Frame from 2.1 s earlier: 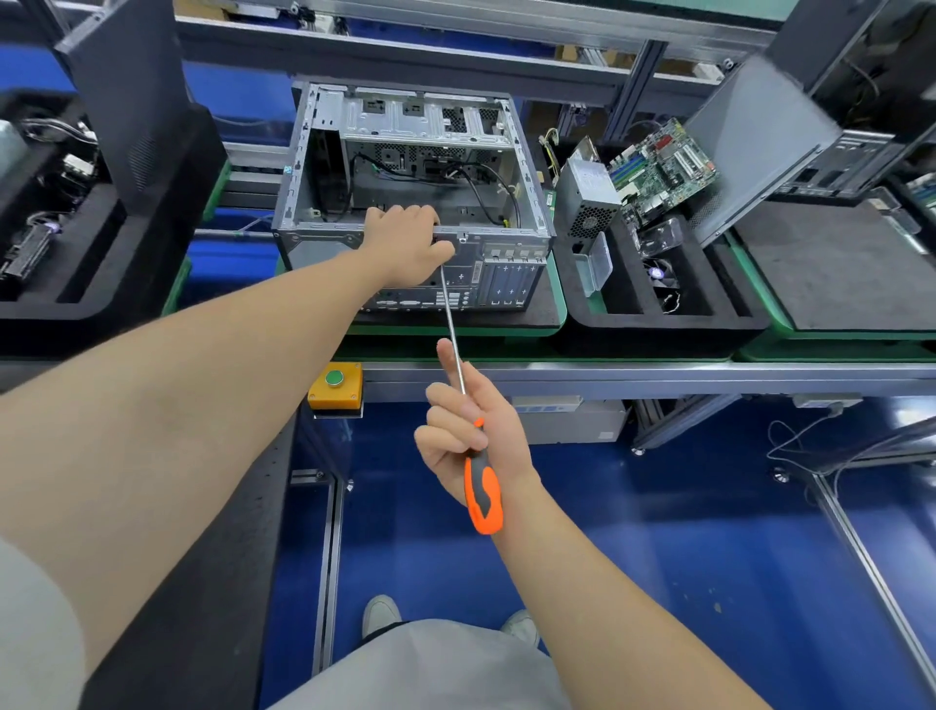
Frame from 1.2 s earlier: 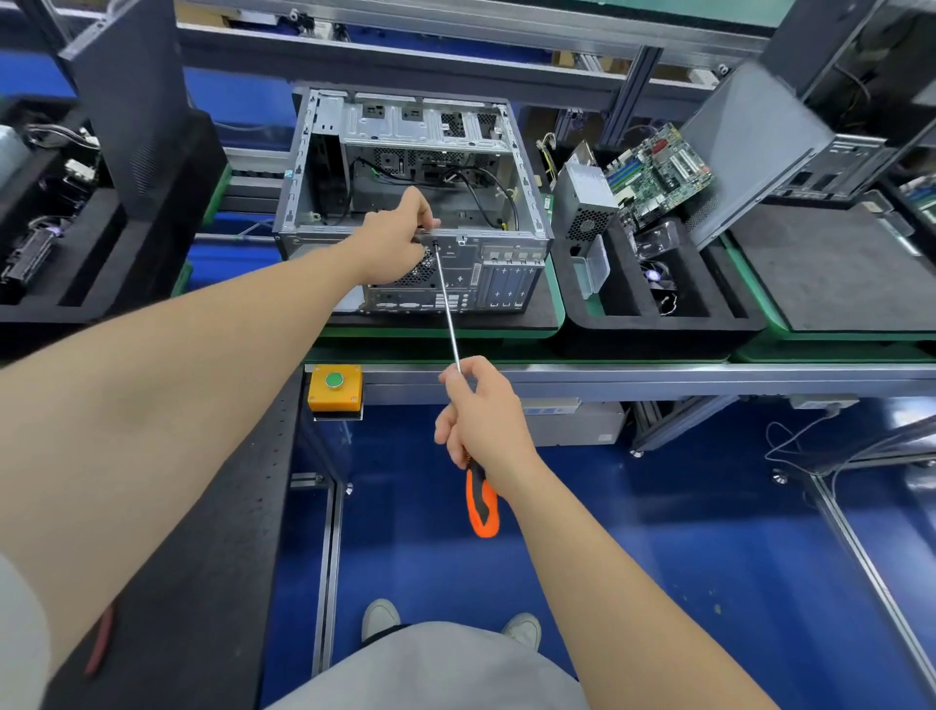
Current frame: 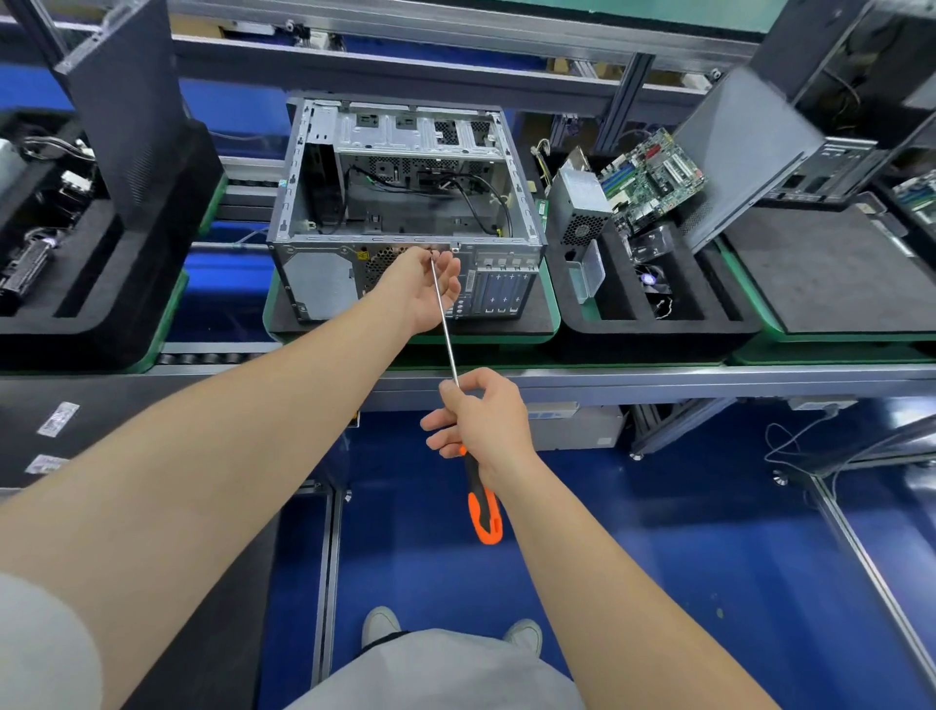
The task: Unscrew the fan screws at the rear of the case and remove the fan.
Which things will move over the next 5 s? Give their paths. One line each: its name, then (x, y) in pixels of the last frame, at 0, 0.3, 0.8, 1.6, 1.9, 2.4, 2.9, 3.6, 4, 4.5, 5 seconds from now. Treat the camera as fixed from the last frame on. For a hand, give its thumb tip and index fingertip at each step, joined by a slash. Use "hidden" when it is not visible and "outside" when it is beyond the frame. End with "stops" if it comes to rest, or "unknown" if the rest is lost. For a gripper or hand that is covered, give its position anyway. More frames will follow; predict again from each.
orange and black screwdriver: (469, 455) (465, 469) (486, 450) (632, 373) (629, 363) (567, 305) (410, 370) (380, 450) (385, 461) (387, 462) (384, 447)
left hand: (433, 262)/(446, 256) (440, 271)/(452, 268) (491, 287)/(502, 288) (587, 300)/(595, 302) (590, 286)/(595, 294) (589, 182)/(597, 167) (378, 256)/(376, 228) (372, 260)/(362, 233) (384, 264)/(360, 235) stops
right hand: (446, 381)/(448, 386) (447, 393)/(447, 399) (491, 374)/(481, 379) (629, 312)/(619, 316) (625, 305)/(614, 309) (579, 227)/(554, 244) (403, 309)/(373, 305) (383, 381)/(345, 379) (389, 391)/(348, 388) (387, 387)/(354, 385) (371, 371)/(338, 363)

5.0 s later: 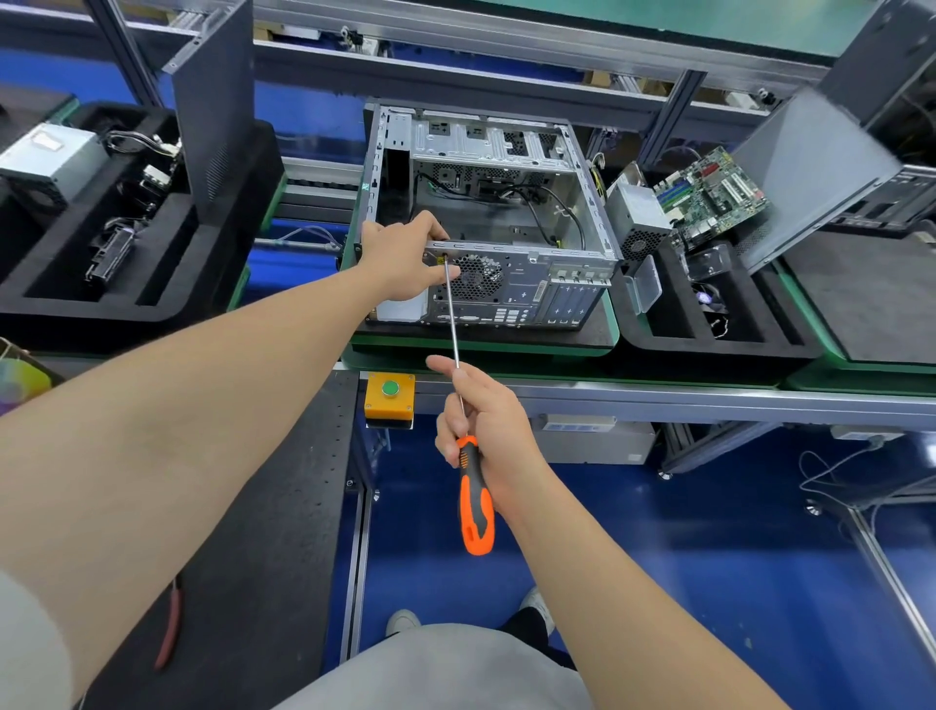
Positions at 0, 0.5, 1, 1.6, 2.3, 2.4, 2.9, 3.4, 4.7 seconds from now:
orange and black screwdriver: (468, 452) (483, 446) (491, 443) (472, 447) (481, 441) (483, 440) (479, 448) (492, 435) (494, 443)
right hand: (458, 377)/(426, 366) (468, 377)/(464, 396) (462, 373)/(434, 339) (462, 404)/(464, 354) unknown

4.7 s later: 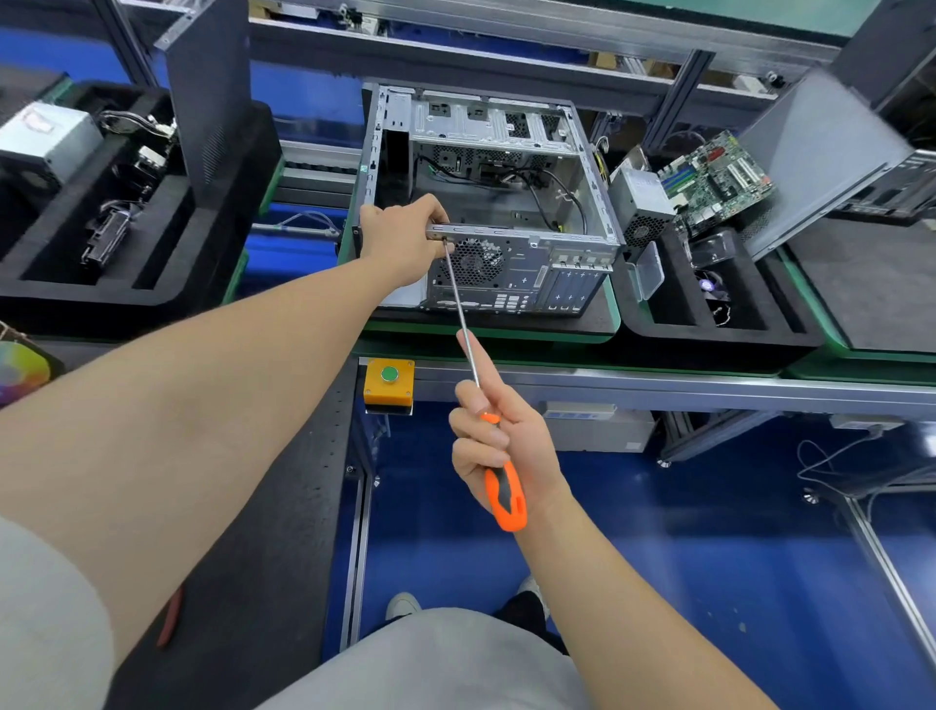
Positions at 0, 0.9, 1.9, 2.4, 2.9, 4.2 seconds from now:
orange and black screwdriver: (493, 427) (487, 438) (482, 441) (479, 434) (478, 439) (467, 438)
right hand: (465, 379)/(442, 346) (473, 379)/(459, 343) (474, 394)/(464, 355) (457, 382)/(436, 343) (469, 410)/(470, 337) (460, 383)/(438, 363)

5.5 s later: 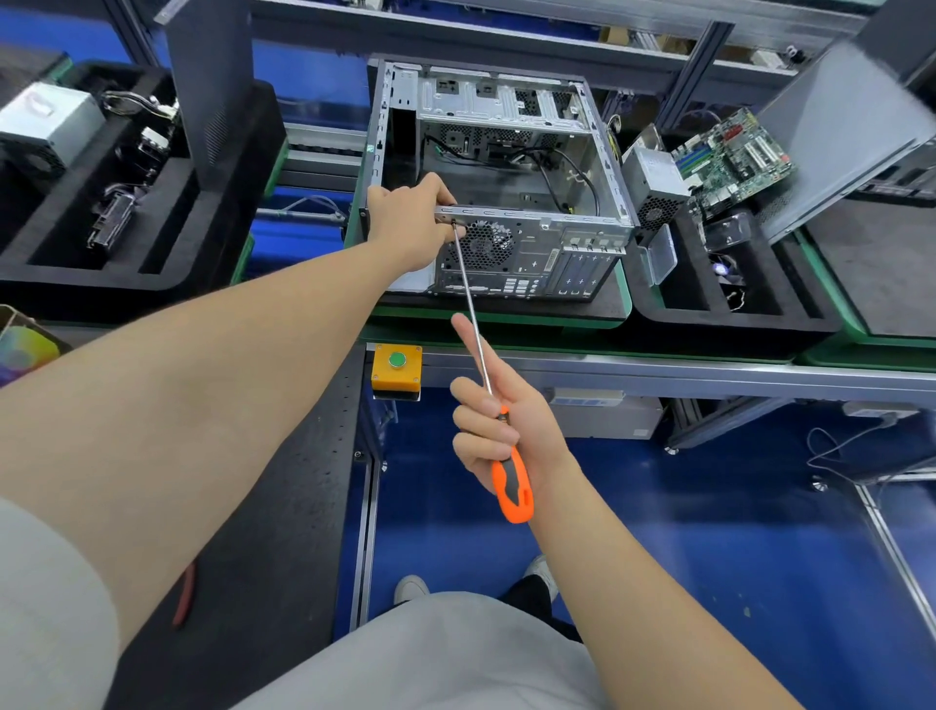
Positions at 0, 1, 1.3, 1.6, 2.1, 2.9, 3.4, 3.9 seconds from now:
orange and black screwdriver: (499, 420) (507, 418) (481, 428) (497, 429) (504, 420) (478, 433) (477, 440) (484, 443)
left hand: (463, 223)/(443, 208) (463, 221)/(444, 205) (463, 221)/(444, 206) (464, 223)/(443, 206) (464, 221)/(444, 205) (423, 230)/(425, 231) (462, 224)/(478, 232) (447, 228)/(468, 229)
right hand: (466, 361)/(443, 324) (477, 354)/(449, 329) (469, 343)/(441, 329) (484, 364)/(482, 355) (474, 340)/(448, 320) (458, 343)/(451, 349) (454, 351)/(449, 353) (460, 359)/(454, 359)

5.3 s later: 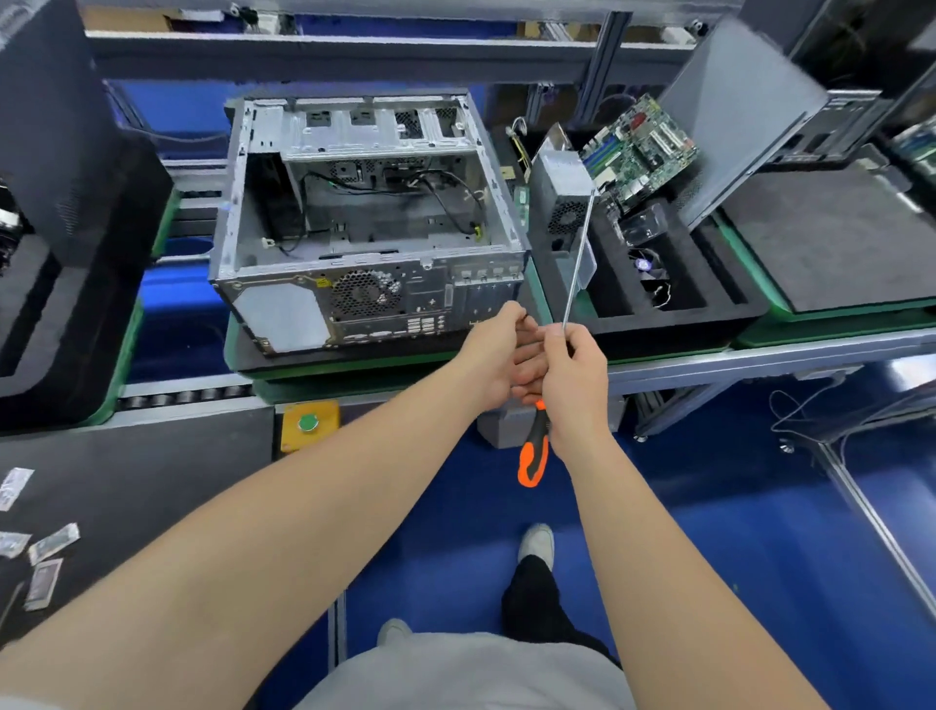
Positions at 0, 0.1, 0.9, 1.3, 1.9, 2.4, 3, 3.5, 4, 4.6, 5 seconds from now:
orange and black screwdriver: (541, 414) (566, 393) (632, 321) (644, 319) (559, 312) (422, 455) (463, 517) (477, 504) (474, 505) (462, 503) (458, 504)
left hand: (525, 318)/(529, 333) (548, 309)/(558, 319) (588, 292)/(584, 292) (589, 273)/(584, 277) (491, 151)/(486, 123) (269, 268)/(274, 263) (404, 349)/(402, 331) (411, 345)/(401, 330) (415, 345)/(390, 328) (409, 334)/(417, 325) (437, 254)/(410, 218)
right hand: (555, 330)/(533, 342) (580, 314)/(559, 325) (613, 276)/(597, 277) (623, 261)/(606, 278) (524, 234)/(516, 250) (354, 388)/(360, 409) (424, 450)/(409, 458) (440, 437)/(421, 446) (438, 437)/(417, 446) (420, 428)/(392, 427) (428, 432)/(393, 429)

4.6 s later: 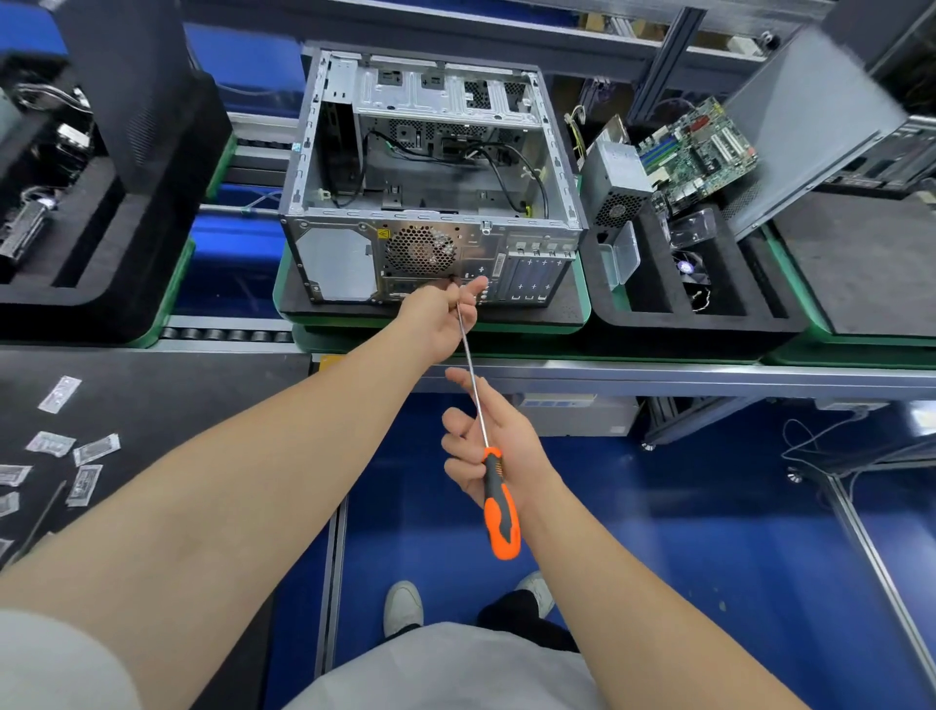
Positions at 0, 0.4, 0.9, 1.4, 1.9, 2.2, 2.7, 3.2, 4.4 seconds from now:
orange and black screwdriver: (493, 463) (489, 462) (484, 477) (492, 462) (479, 472) (490, 459) (479, 472) (489, 471) (492, 483)
left hand: (455, 298)/(465, 290) (502, 218)/(479, 181) (484, 268)/(461, 199) (488, 265)/(465, 196) (485, 266)/(464, 197) (486, 266)/(464, 197) (479, 267)/(460, 204) (473, 254)/(455, 225) (466, 263)/(456, 260)
right hand: (462, 385)/(434, 382) (468, 391)/(435, 383) (475, 407)/(453, 420) (466, 388)/(444, 377) (457, 395)/(455, 400) (467, 368)/(445, 365) (470, 376)/(454, 379) (468, 386)/(450, 385) (486, 421)/(462, 425)

